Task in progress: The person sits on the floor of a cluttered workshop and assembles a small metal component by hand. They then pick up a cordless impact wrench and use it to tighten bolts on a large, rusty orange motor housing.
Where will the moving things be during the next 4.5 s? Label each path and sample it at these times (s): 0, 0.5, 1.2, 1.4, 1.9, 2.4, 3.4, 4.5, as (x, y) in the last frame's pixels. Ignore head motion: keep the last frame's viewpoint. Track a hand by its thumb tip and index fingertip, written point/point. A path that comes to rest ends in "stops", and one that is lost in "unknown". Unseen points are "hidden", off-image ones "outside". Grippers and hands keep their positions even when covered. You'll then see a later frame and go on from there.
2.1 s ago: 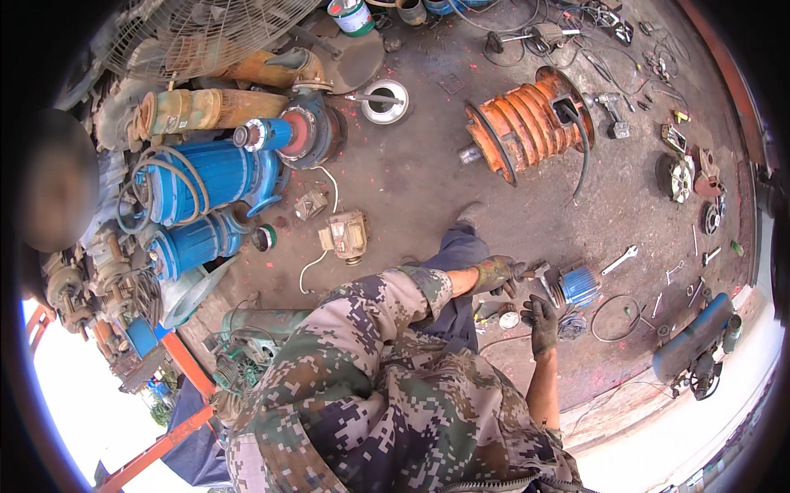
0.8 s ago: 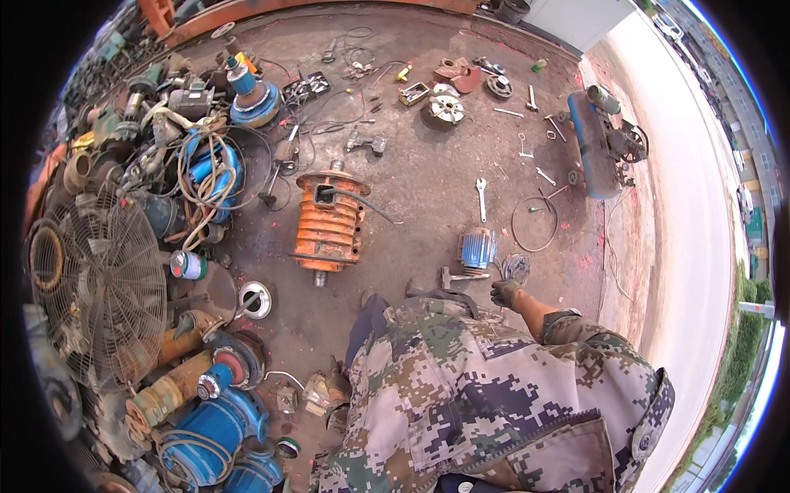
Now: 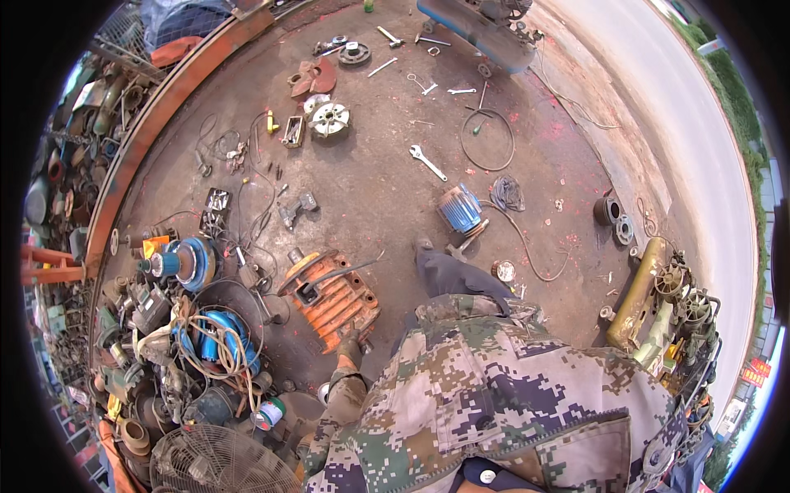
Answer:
left hand: (355, 331)/(358, 329) (354, 290)/(359, 293) (316, 110)/(321, 114) (316, 105)/(322, 107) (357, 103)/(360, 110) (319, 39)/(322, 48) (368, 12)/(375, 18) (364, 43)/(357, 47)
right hand: (519, 327)/(517, 325) (501, 145)/(499, 149) (483, 111)/(481, 115) (467, 73)/(467, 77) (460, 16)/(461, 21) outside (378, 3)/(377, 3) outside/(334, 10)

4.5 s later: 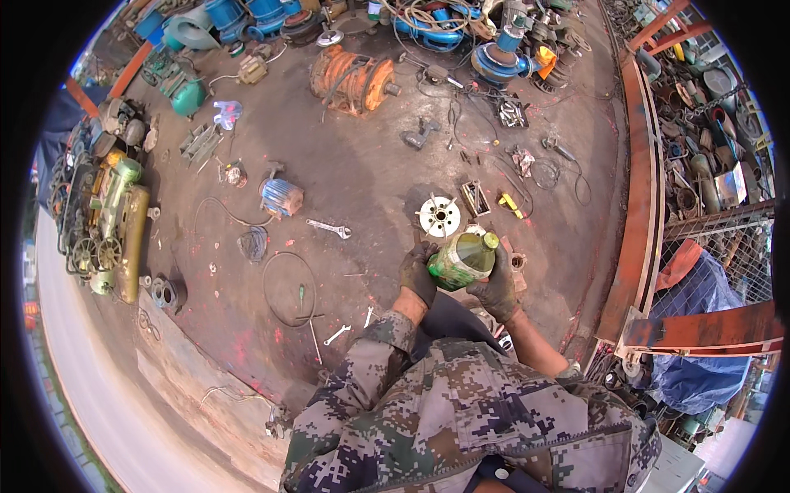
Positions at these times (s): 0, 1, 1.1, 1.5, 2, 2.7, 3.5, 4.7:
green plastic bottle: (462, 261) (412, 72) (411, 69) (387, 37) (375, 28) (397, 65) (411, 125) (424, 133)
socket head bolt: hidden (386, 79) (387, 76) (370, 45) (358, 38) (382, 79) (395, 133) (415, 123)
socket head bolt: hidden hidden hidden (373, 57) hidden hidden hidden (397, 122)
left hand: (424, 244)/(433, 241) (389, 79)/(390, 87) (390, 76)/(391, 85) (364, 44)/(378, 52) (353, 44)/(358, 40) (385, 79)/(378, 87) (396, 134)/(387, 136) (412, 120)/(406, 122)
right hand: (464, 281)/(481, 237) (429, 86)/(424, 59) (428, 83)/(424, 56) (404, 46)/(401, 27) (389, 37)/(393, 21) (410, 79)/(412, 66) (415, 139)/(420, 127) (418, 141)/(435, 137)

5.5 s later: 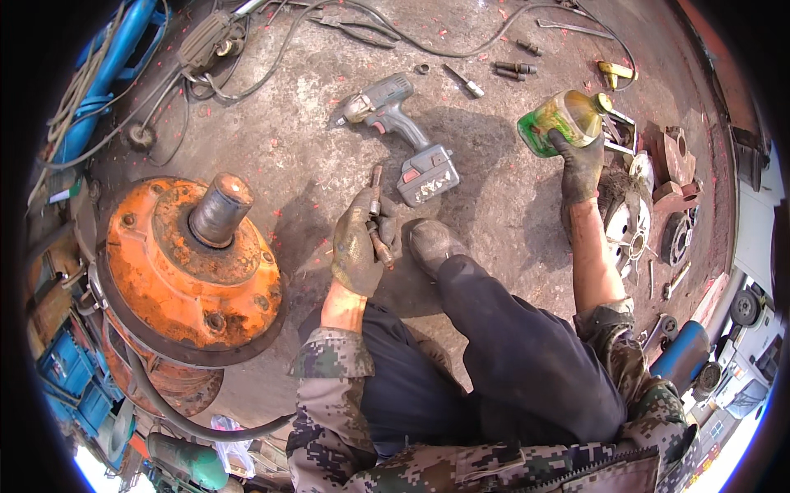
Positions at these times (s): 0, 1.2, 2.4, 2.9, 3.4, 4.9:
green plastic bottle: (559, 123) (576, 136) (576, 136) (586, 129) (497, 143) (577, 116)
cordless impact wrench: (397, 129) (417, 144) (440, 159) stops
socket head bolt: (375, 189) (333, 199) (331, 233) (348, 229) (343, 230) (374, 224)
socket head bolt: (381, 248) (369, 200) (356, 219) (369, 210) (360, 206) (395, 239)
left hand: (363, 189)/(388, 210) (355, 208)/(354, 187) (354, 233)/(348, 202) (372, 225)/(378, 211) (373, 225)/(365, 208) (385, 234)/(387, 212)
right hand: (550, 132)/(574, 110) (427, 163)/(427, 145) (496, 135)/(502, 126) (565, 136)/(570, 133) (507, 162)/(525, 115) (570, 117)/(595, 104)

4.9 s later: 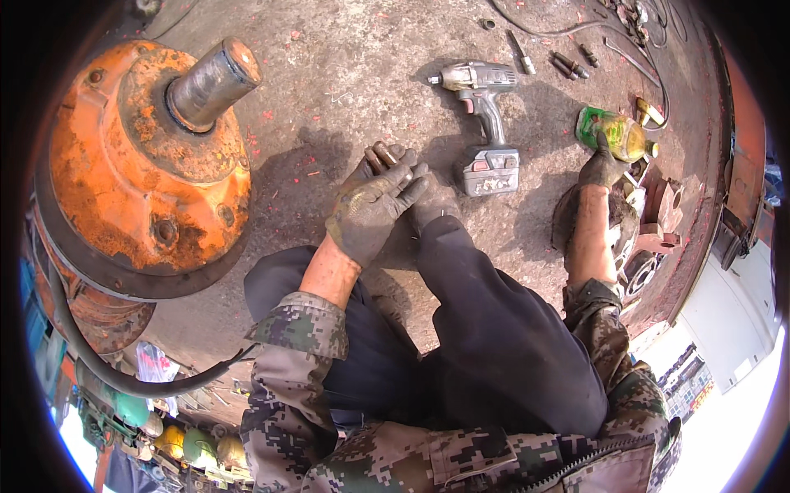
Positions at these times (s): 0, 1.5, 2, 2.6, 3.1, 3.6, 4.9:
cordless impact wrench: (485, 118) (446, 155) (481, 129) (524, 128) (524, 128) (525, 134) (413, 188)
long hex bit socket: (521, 53) (521, 53) (521, 53) (521, 53) (392, 154) (361, 152) (302, 176)
socket head bolt: (386, 157) (336, 145) (329, 159) (371, 167) (363, 160) (342, 166) (296, 192)
socket head bolt: (405, 180) (327, 162) (330, 176) (364, 178) (392, 190) (370, 185) (294, 206)
left hand: (396, 171)/(403, 149) (337, 146)/(339, 140) (325, 154)/(325, 153) (362, 143)/(362, 162) (394, 145)/(407, 157) (363, 139)/(376, 150) (327, 179)/(338, 166)
right hand: (603, 131)/(627, 131) (433, 178)/(428, 157) (465, 125)/(464, 127) (536, 72)/(554, 73) (408, 170)/(410, 149) (523, 127)/(518, 126) (402, 218)/(386, 199)

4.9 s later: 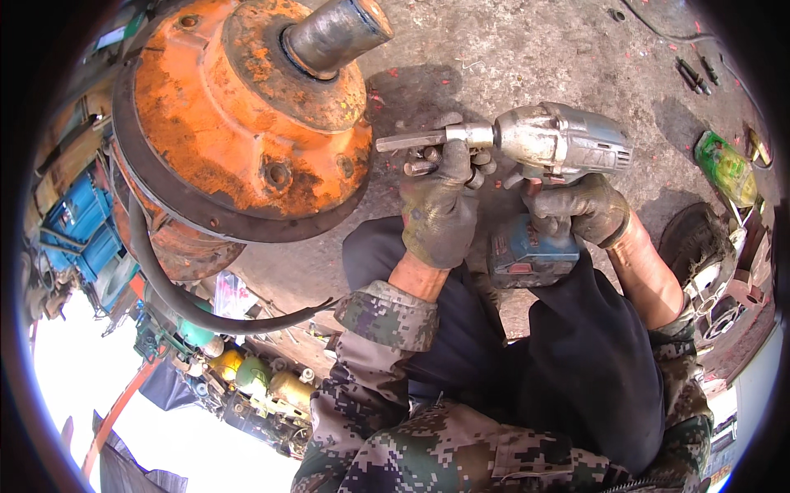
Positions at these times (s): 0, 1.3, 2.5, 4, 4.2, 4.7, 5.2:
cordless impact wrench: (552, 175) (590, 172) (549, 156) (534, 134) (537, 133) (594, 131) (621, 158)
long hex bit socket: (436, 138) (483, 151) (443, 134) (428, 132) (430, 133) (488, 107) (508, 118)
socket head bolt: (426, 154) (407, 158) (361, 159) stops
socket head bolt: (422, 168) (381, 177) (369, 174) (381, 175) (400, 172) (441, 159) (404, 110)
left hand: (462, 146)/(473, 135) (380, 158)/(397, 139) (379, 155)/(383, 124) (388, 162)/(402, 131) (393, 159)/(413, 129) (419, 147)/(457, 105) (375, 104)/(419, 55)
right hand: (532, 203)/(517, 179) (576, 200)/(565, 159) (533, 179)/(516, 152) (523, 165)/(508, 150) (524, 168)/(512, 149) (582, 157)/(564, 126) (587, 180)/(582, 131)

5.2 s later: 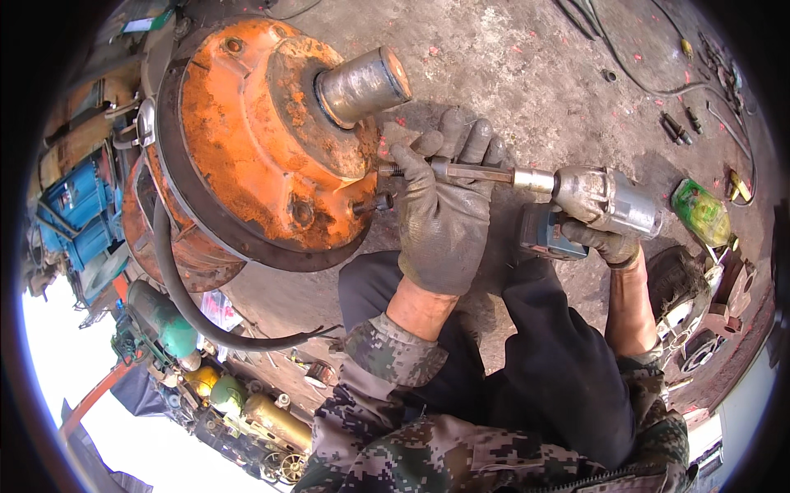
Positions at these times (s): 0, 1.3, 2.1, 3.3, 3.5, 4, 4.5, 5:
cordless impact wrench: (597, 214) (479, 32) (477, 9) (465, 8) (467, 8) (464, 6) (487, 5) (475, 7)
long hex bit socket: (501, 175) (382, 12) (379, 14) (371, 16) (372, 18) (369, 16) (375, 12) outside
socket head bolt: (417, 169) outside outside (267, 1) (266, 4) (266, 4) (264, 10) (267, 21)
left hand: (394, 161)/(435, 121) (194, 180)/(172, 161) (207, 194)/(198, 178) (218, 193)/(204, 172) (227, 198)/(207, 173) (221, 190)/(203, 160) (227, 185)/(210, 159) (231, 176)/(213, 150)
right hand: (566, 233)/(565, 189) (464, 44)/(447, 36) (463, 32)/(449, 26) (455, 26)/(446, 23) (458, 29)/(448, 22) (456, 27)/(442, 18) (482, 25)/(457, 12) (460, 20)/(443, 13)

